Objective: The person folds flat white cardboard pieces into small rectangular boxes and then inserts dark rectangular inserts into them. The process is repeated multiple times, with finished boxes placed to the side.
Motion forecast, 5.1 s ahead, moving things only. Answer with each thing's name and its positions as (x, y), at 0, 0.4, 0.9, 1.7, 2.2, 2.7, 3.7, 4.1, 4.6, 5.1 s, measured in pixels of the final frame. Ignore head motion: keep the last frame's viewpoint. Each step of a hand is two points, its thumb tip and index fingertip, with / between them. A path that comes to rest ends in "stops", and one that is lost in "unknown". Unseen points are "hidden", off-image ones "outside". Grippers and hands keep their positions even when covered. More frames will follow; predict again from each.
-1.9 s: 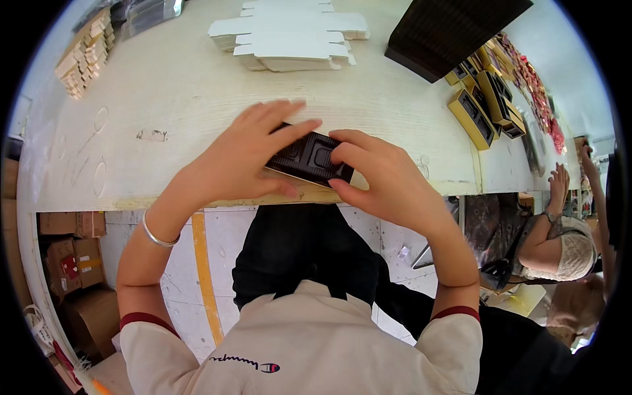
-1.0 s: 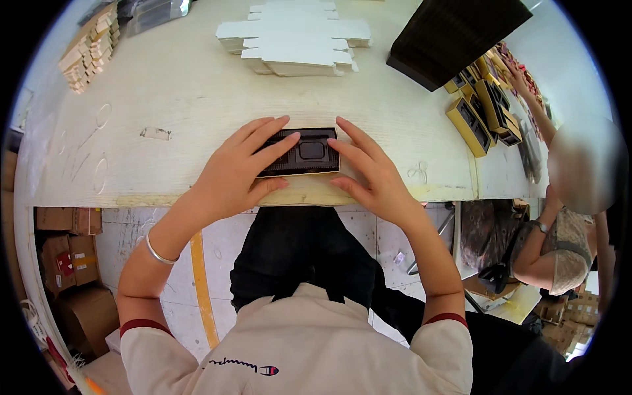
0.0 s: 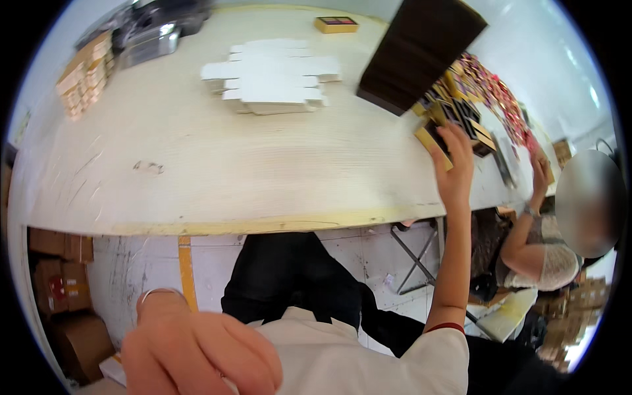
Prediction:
white and gold cardboard box blank: (272, 72) (261, 70) (259, 69) (278, 175) (279, 178) (268, 212) (270, 200) (272, 197) (277, 197) (283, 188)
right hand: (430, 146)/(440, 129) (287, 107)/(282, 86) (284, 99)/(286, 87) (313, 216)/(309, 203) (309, 219)/(306, 209) (308, 234)/(290, 199) (302, 225)/(303, 219) (300, 207)/(300, 204) (286, 245)/(284, 234) (290, 226)/(298, 215)

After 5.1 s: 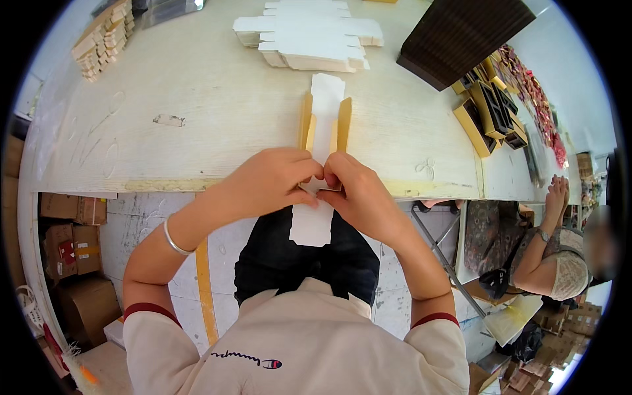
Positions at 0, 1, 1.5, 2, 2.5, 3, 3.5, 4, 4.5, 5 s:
white and gold cardboard box blank: (322, 148) (319, 141) (328, 150) (300, 151) (298, 155) (308, 145) (308, 146) (309, 143) (297, 160) (328, 141)
left hand: (311, 206)/(313, 181) (319, 181)/(316, 164) (299, 199)/(292, 188) (297, 198)/(299, 189) (274, 194)/(283, 190) (308, 191)/(308, 183) (307, 194)/(315, 170) (310, 190)/(306, 181) (280, 183)/(309, 123) (311, 166)/(320, 112)
right hand: (322, 191)/(333, 180) (324, 187)/(327, 173) (335, 195)/(333, 178) (361, 189)/(352, 165) (339, 193)/(326, 176) (322, 197)/(322, 180) (327, 194)/(325, 183) (325, 189)/(323, 182) (341, 190)/(321, 185) (510, 2)/outside

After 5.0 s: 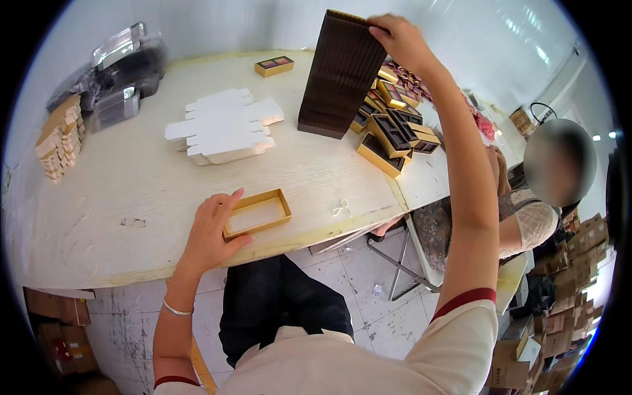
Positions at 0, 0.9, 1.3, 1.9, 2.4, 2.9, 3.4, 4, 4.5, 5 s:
white and gold cardboard box blank: (255, 214) (258, 224) (258, 218) (256, 227) (256, 223) (256, 207) (250, 207) (250, 203) (241, 204) (240, 212)
dark plastic insert: (357, 20) (281, 221) (256, 210) (255, 222) (255, 218) (256, 202) (250, 203) (250, 199) (241, 200) (242, 207)
left hand: (249, 238)/(242, 194) (255, 243)/(249, 192) (252, 238)/(245, 195) (236, 267)/(235, 224) (244, 262)/(243, 221) (242, 241)/(238, 202) (264, 241)/(251, 192) (259, 240)/(259, 194) (250, 246)/(254, 199) (239, 233)/(241, 202)
right hand: (372, 32)/(371, 22) (284, 197)/(284, 203) (285, 188)/(284, 162) (276, 254)/(269, 233) (281, 253)/(274, 232) (291, 239)/(274, 217) (281, 226)/(264, 214) (282, 230)/(263, 222) (270, 249)/(255, 223) (252, 258)/(252, 219)

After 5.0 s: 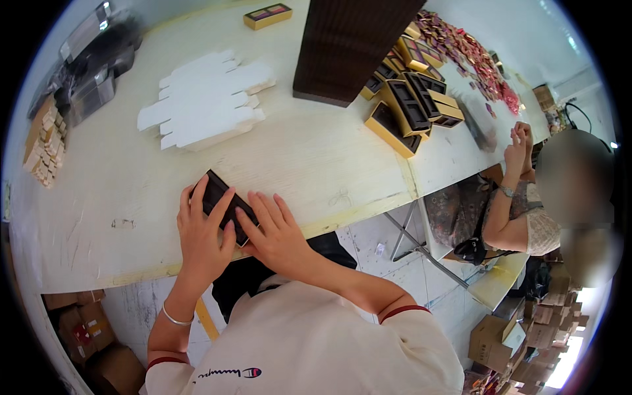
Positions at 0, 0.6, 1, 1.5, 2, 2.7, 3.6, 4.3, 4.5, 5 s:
white and gold cardboard box blank: (225, 210) (440, 94) (414, 115) (430, 94) (410, 87) (405, 89) stops
dark plastic insert: (226, 207) (446, 90) (423, 109) (437, 90) (417, 83) (409, 85) stops
white and gold cardboard box blank: (205, 99) (205, 99) (207, 96) (203, 98) (199, 99) (236, 198) (237, 239) (246, 218) (244, 221) (247, 224)
left hand: (229, 225)/(228, 193) (208, 154)/(200, 125) (197, 147)/(196, 125) (201, 144)/(199, 128) (197, 139)/(194, 130) (241, 233)/(241, 225) (224, 247)/(218, 238) (234, 214)/(239, 206) (253, 259)/(250, 244) (236, 248)/(231, 242)
right hand: (244, 248)/(241, 211) (444, 122)/(452, 97) (417, 152)/(436, 120) (437, 111)/(438, 95) (403, 120)/(425, 91) (276, 231)/(269, 220) (259, 261)/(237, 240) (261, 237)/(258, 226) (270, 250)/(263, 237) (279, 228)/(270, 227)

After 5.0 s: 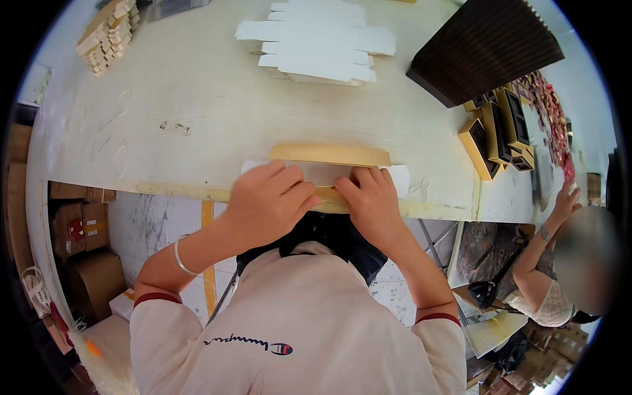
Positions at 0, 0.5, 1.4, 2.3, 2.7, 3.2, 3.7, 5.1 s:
white and gold cardboard box blank: (326, 176) (331, 162) (333, 162) (332, 158) (339, 160) (315, 157) (316, 144) (316, 152)
left hand: (305, 196)/(303, 188) (300, 170)/(326, 157) (325, 205)/(319, 198) (323, 209)/(321, 201) (308, 188)/(317, 177) (295, 194)/(302, 179) (304, 186)/(314, 176) (306, 194)/(307, 187)
right hand: (348, 193)/(342, 188) (341, 203)/(328, 190) (338, 218)/(334, 196) (334, 212)/(331, 197) (364, 182)/(364, 167) (349, 199)/(336, 182) (315, 187)/(322, 183) (325, 197)/(321, 189)

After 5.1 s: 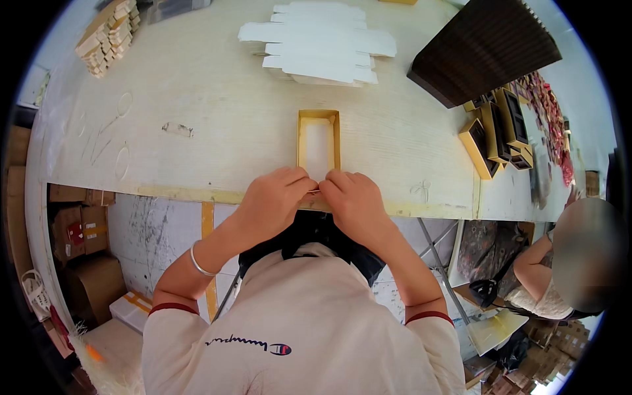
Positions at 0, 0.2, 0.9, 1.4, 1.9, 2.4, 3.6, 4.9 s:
white and gold cardboard box blank: (319, 153) (321, 156) (342, 179) (348, 177) (348, 181) (343, 180) (370, 183) (505, 117)
dark plastic insert: hidden hidden (527, 15) hidden (363, 188) (346, 177) (373, 179) (511, 115)
white and gold cardboard box blank: (317, 40) (317, 40) (317, 40) (317, 40) (317, 40) (317, 40) (317, 40) (321, 155)
left hand: (309, 195)/(310, 188) (302, 200)/(304, 190) (321, 201)/(324, 143) (318, 195)/(321, 146) (333, 204)/(343, 149) (323, 204)/(345, 140) (322, 190)/(333, 137) (319, 205)/(318, 193)
right hand: (328, 198)/(324, 190) (326, 207)/(322, 200) (550, 56)/(559, 43) unknown

